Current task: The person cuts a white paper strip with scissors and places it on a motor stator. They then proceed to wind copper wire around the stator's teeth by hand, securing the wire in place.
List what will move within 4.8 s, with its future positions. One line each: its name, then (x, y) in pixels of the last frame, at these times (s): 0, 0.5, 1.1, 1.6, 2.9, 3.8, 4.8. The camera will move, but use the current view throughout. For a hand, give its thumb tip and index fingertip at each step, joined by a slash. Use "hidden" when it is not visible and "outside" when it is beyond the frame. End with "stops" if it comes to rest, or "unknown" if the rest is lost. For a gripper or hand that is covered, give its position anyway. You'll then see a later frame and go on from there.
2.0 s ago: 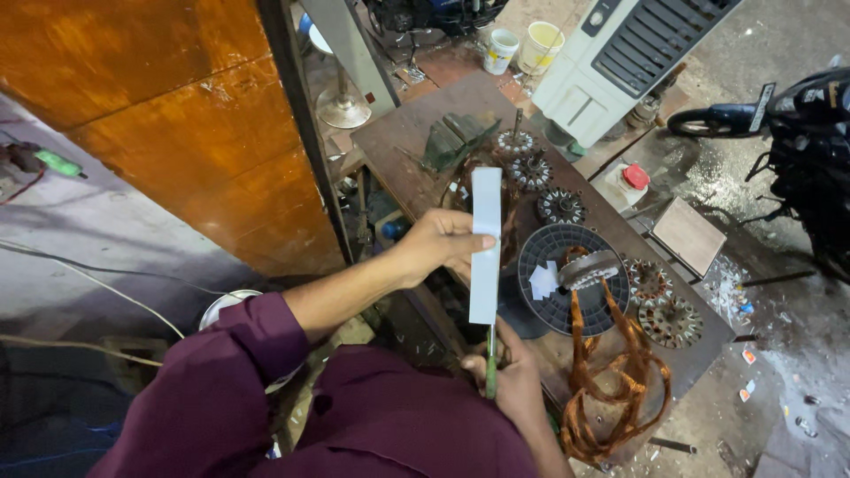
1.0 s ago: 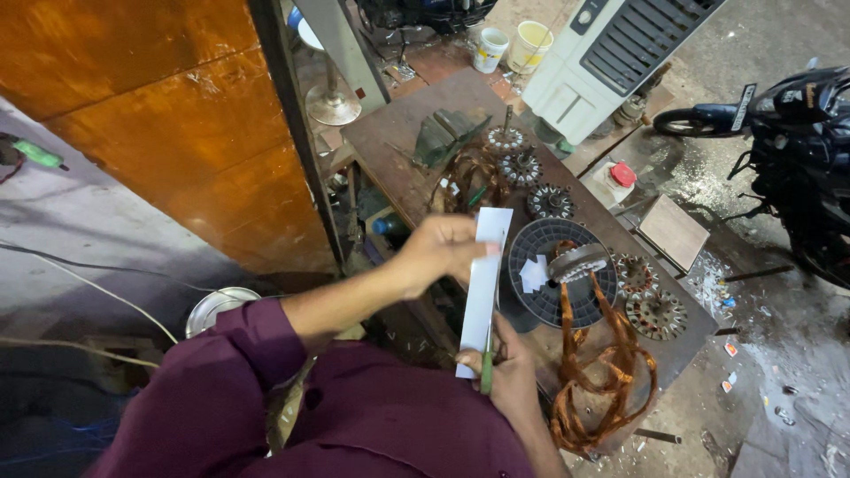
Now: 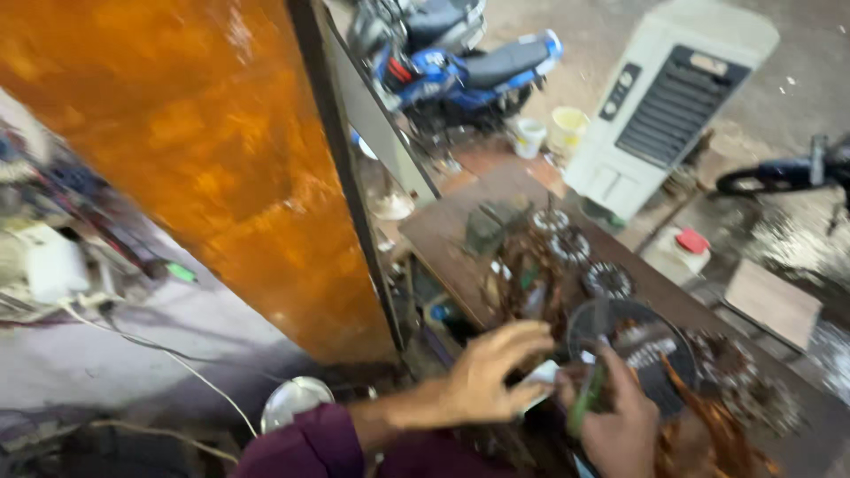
green-handled scissors: (592, 372) (618, 366) (539, 419) (532, 418) (538, 420) (539, 419) (553, 446)
white paper strip: (538, 385) (477, 383) (510, 334) (506, 336) (523, 339) (538, 347) (538, 358)
left hand: (538, 398)/(535, 377) (550, 369)/(559, 354) (574, 367)/(578, 356) (571, 365)/(573, 358) (570, 363)/(570, 353) (570, 364)/(570, 354) (555, 371)/(557, 360)
right hand: (560, 379)/(589, 341) (563, 393)/(595, 359) (536, 443)/(550, 406) (531, 438)/(547, 403) (533, 438)/(555, 403) (529, 438)/(556, 404) (541, 453)/(576, 417)

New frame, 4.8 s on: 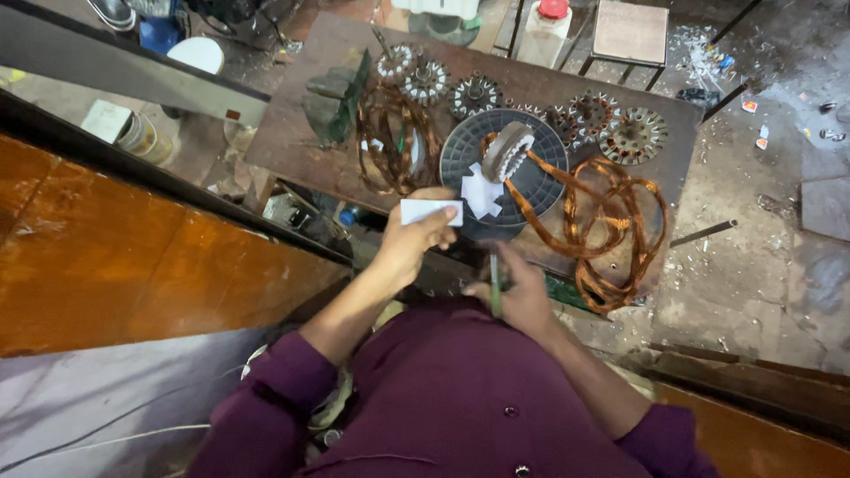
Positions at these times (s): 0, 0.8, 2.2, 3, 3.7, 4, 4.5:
green-handled scissors: (494, 268) (487, 264) (293, 151) stops
white paper strip: (430, 212) (414, 120) stops
left hand: (448, 217)/(446, 204) (439, 238)/(438, 222) (373, 201)/(369, 189) (438, 212)/(436, 200) (467, 199)/(475, 183) (458, 182)/(468, 179) (460, 196)/(468, 175)
right hand: (469, 292)/(484, 245) (481, 302)/(487, 249) (459, 213)/(478, 195) (464, 210)/(477, 196) (477, 196)/(478, 184) (471, 185)/(479, 172) (462, 222)/(472, 179)

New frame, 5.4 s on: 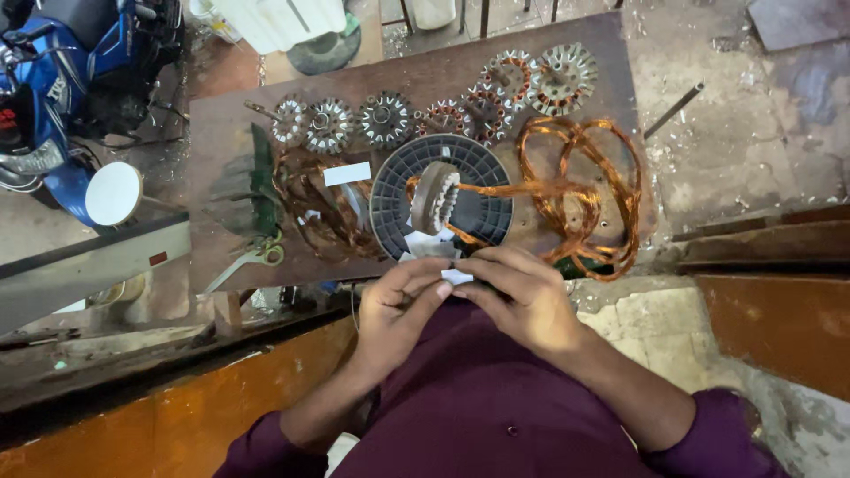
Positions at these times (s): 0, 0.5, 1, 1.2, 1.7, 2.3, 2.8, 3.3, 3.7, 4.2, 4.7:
small white paper piece: (457, 276) (476, 202) (452, 194) hidden hidden hidden hidden hidden hidden hidden hidden
small white paper piece: hidden (401, 266) (401, 266) (401, 266) (401, 266) (401, 264) (407, 270) (401, 266) (445, 278) (460, 221) (448, 230)
left hand: (446, 287)/(446, 261) (392, 176)/(379, 144) (425, 188)/(436, 159) (426, 188)/(435, 158) (419, 186)/(436, 154) (415, 297)/(405, 270) (412, 292)/(401, 270) (409, 280)/(403, 256) (432, 290)/(434, 269) (413, 241)/(382, 187) (424, 233)/(398, 189)
right hand: (463, 291)/(463, 263) (485, 220)/(485, 206) (461, 211)/(461, 197) (459, 212)/(455, 196) (461, 192)/(464, 179) (504, 248)/(507, 238) (474, 270)/(476, 265) (444, 294)/(448, 271) (447, 295)/(447, 267) (474, 227)/(474, 213) (458, 229)/(460, 221)

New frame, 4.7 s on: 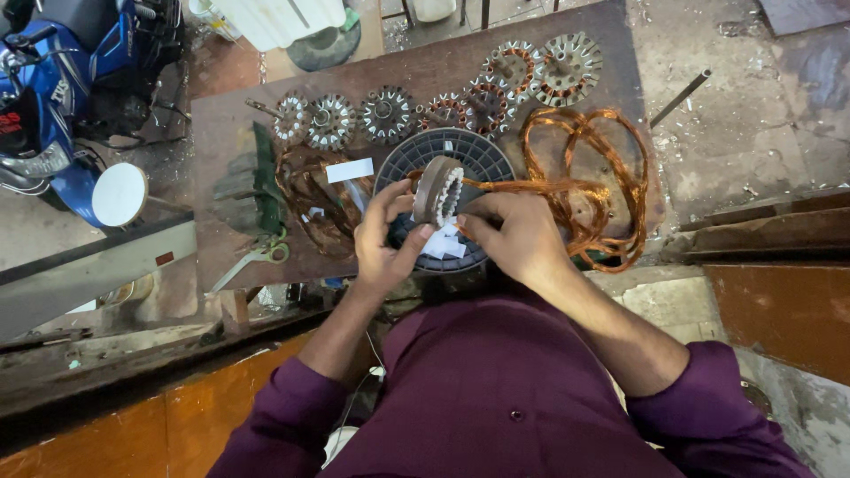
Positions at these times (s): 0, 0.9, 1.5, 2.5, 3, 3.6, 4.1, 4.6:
bright copper wire coil: (584, 186) (584, 186) (584, 186) (584, 186) (584, 186) (579, 196) (576, 205) (576, 204)
left hand: (428, 225)/(401, 181) (425, 226)/(407, 190) (430, 228)/(411, 193) (434, 227)/(416, 193) (433, 226)/(416, 194) (420, 187)/(422, 153) (416, 192)/(414, 178) (412, 201)/(399, 214)
right hand: (462, 220)/(464, 212) (466, 238)/(460, 218) (468, 251)/(452, 219) (449, 234)/(459, 199) (454, 244)/(459, 208) (484, 292)/(509, 240) (562, 314)/(561, 287) (446, 245)/(454, 204)

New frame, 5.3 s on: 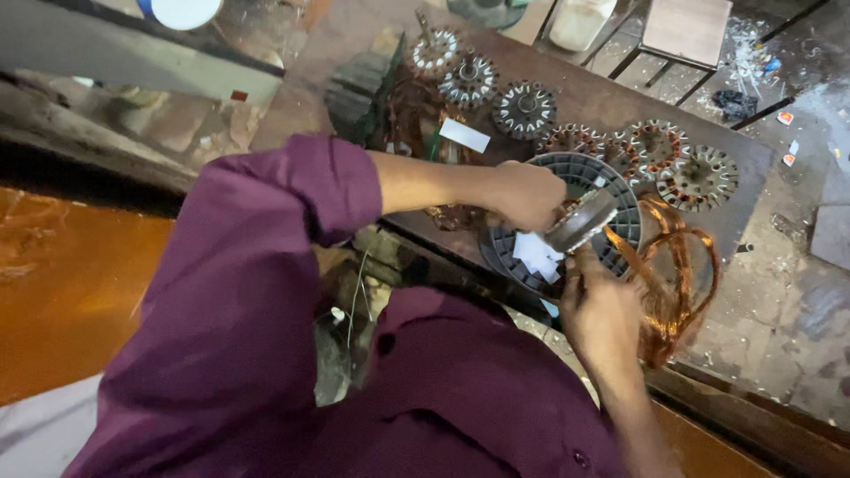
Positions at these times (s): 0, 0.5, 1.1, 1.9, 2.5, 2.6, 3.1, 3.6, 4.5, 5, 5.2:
ring-shaped motor stator: (580, 220) (586, 228) (572, 221) (575, 206) (567, 213) (570, 214) (579, 218) (573, 205) (562, 201) (561, 207) (566, 210)
bright copper wire coil: (671, 279) (673, 274) (663, 265) (641, 276) (656, 283) (658, 284) (657, 284) (669, 280) stops
left hand: (540, 221)/(519, 228) (559, 202)/(512, 196) (561, 199)/(530, 176) (568, 242)/(566, 190) (543, 188)/(545, 198) (551, 198)/(549, 213) (566, 221)/(563, 230) (566, 215)/(573, 222) (554, 190)/(545, 197) (549, 196)/(549, 188) (544, 197)/(569, 191)
right hand: (574, 270)/(578, 238) (571, 267)/(576, 255) (564, 265)/(593, 233) (597, 384)/(578, 365) (587, 292)/(608, 257) (592, 286)/(602, 270) (588, 266)/(589, 267) (577, 278)/(596, 269) (612, 234)/(618, 207) stops

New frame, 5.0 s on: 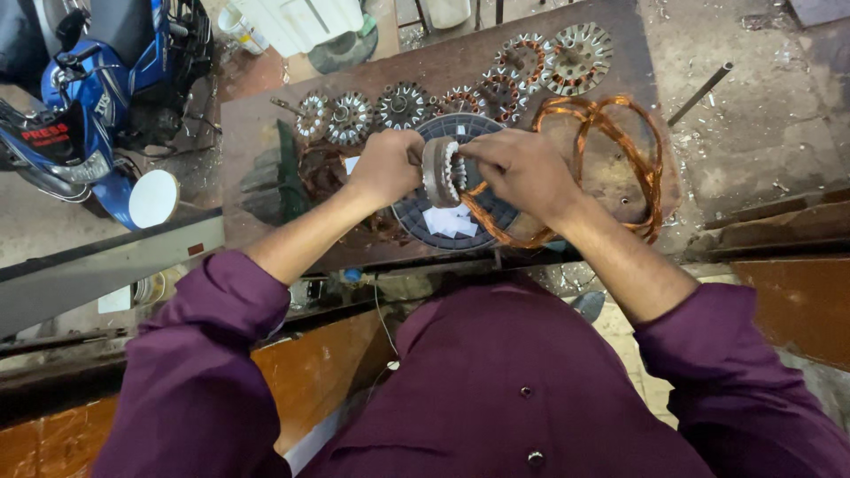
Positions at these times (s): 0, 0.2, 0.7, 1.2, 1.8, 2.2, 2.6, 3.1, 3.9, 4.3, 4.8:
bright copper wire coil: (598, 169) (600, 166) (603, 164) (608, 166) (625, 167) (622, 175) (622, 175) (621, 176) (623, 184) (620, 181) (610, 178)
left hand: (425, 170)/(422, 164) (418, 174)/(434, 156) (422, 176)/(425, 162) (430, 175)/(431, 163) (421, 182)/(427, 161) (420, 176)/(429, 162) (419, 164)/(434, 132) (428, 171)/(453, 138) (419, 175)/(434, 145) (412, 177)/(419, 169) (440, 163)/(458, 129)
right hand: (477, 161)/(463, 147) (474, 165)/(466, 149) (476, 163)/(469, 148) (475, 167)/(471, 151) (472, 169)/(471, 155) (480, 181)/(480, 167) (482, 182)/(490, 174) (486, 186)/(474, 169) (474, 176)/(474, 165) (475, 185)/(471, 166) (473, 162)/(474, 151)

